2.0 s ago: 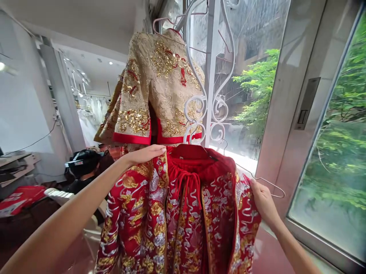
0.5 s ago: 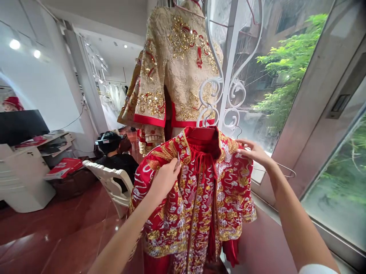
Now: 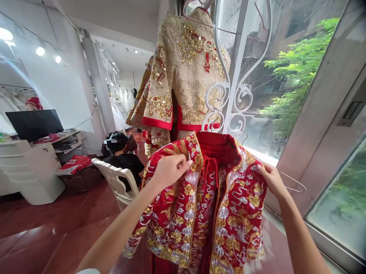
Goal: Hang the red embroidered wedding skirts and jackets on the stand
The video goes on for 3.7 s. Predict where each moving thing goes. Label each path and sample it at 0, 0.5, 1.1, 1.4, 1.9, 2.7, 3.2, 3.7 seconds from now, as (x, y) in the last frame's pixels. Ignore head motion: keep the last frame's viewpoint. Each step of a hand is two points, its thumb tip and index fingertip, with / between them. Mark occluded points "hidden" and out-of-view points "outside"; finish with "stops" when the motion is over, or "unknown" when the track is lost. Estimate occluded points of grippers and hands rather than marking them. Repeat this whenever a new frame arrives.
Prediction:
red embroidered jacket: (200, 202) (204, 197) (194, 192) (198, 193) (211, 189) (198, 181) stops
left hand: (189, 159)/(184, 163) (188, 162)/(176, 143) (192, 205)/(194, 210) (190, 207)/(186, 209) (201, 216)/(199, 218) (189, 258)/(187, 255) outside outside
right hand: (255, 164)/(249, 163) (235, 159)/(246, 147) (230, 196)/(236, 207) (235, 204)/(245, 217) (214, 203)/(216, 213) (225, 242)/(228, 242) outside outside/(222, 271)

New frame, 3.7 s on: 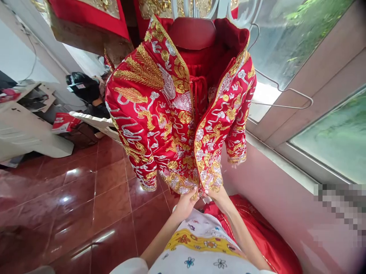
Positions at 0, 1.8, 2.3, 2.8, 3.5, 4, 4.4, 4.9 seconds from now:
red embroidered jacket: (183, 118) (178, 109) (174, 109) (177, 107) (179, 108) stops
left hand: (196, 188)/(195, 187) (193, 182)/(191, 177) (192, 184)/(187, 176) (191, 182)/(190, 180) (192, 184)/(191, 193) (189, 177)/(192, 173) (194, 174)/(192, 169) (198, 176)/(193, 170)
right hand: (205, 191)/(204, 182) (196, 185)/(198, 184) unknown

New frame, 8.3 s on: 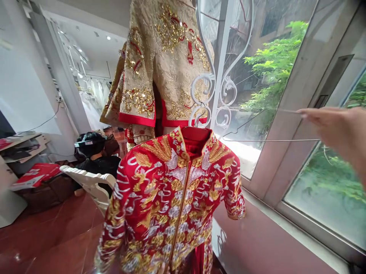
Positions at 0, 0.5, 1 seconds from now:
white wire hanger: (274, 126) (225, 132) (193, 155)
right hand: (297, 121)/(293, 115) (257, 117)/(253, 114) (227, 137)/(221, 134)

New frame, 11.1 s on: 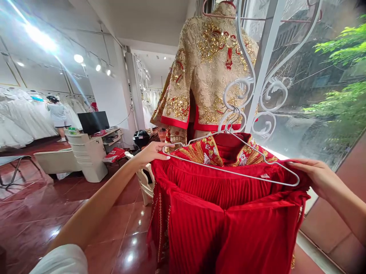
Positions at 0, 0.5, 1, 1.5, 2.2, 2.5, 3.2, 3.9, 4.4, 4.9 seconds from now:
white wire hanger: (229, 158) (229, 158) (230, 156) (235, 157) (235, 156) (224, 156) (214, 160) (219, 159) (209, 156) (223, 156)
red pleated skirt: (226, 221) (219, 213) (212, 208) (212, 218) (221, 220) (210, 225) (210, 232) (199, 230) (200, 223) (201, 216)
left hand: (170, 159)/(173, 150) (169, 154)/(175, 151) (171, 125)/(179, 121) (223, 178)/(222, 162) (236, 178)/(249, 175) (237, 181)/(245, 177) (187, 185)/(164, 174) (154, 126)/(153, 133) unknown
right hand: (286, 167)/(284, 162) (286, 157)/(282, 160) (287, 162)/(286, 159) (279, 159)/(277, 160) (318, 128)/(322, 123) (258, 181)/(251, 176) (218, 157)/(218, 141) (201, 145)/(203, 148) stops

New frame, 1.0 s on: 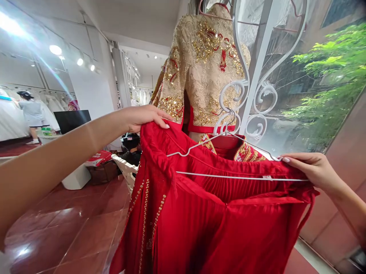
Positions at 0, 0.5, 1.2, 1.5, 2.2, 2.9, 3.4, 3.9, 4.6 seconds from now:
white wire hanger: (229, 158) (232, 159) (231, 158) (221, 157) (215, 161) (220, 161) (210, 159) (223, 158) (225, 161)
red pleated skirt: (212, 213) (210, 222) (219, 224) (209, 231) (211, 239) (202, 242) (202, 234) (203, 226) (219, 224)
left hand: (166, 126)/(174, 122) (222, 181)/(220, 164) (233, 180)/(245, 176) (234, 182)/(241, 179) (184, 190)/(158, 179) (148, 127)/(147, 135) unknown
right hand: (281, 162)/(279, 159) (273, 160)/(270, 160) (309, 130)/(312, 126) (254, 182)/(247, 177) (216, 160)/(216, 142) (198, 147)/(200, 150) (197, 147)/(201, 151) (198, 146)/(201, 150) (188, 164)/(201, 171)

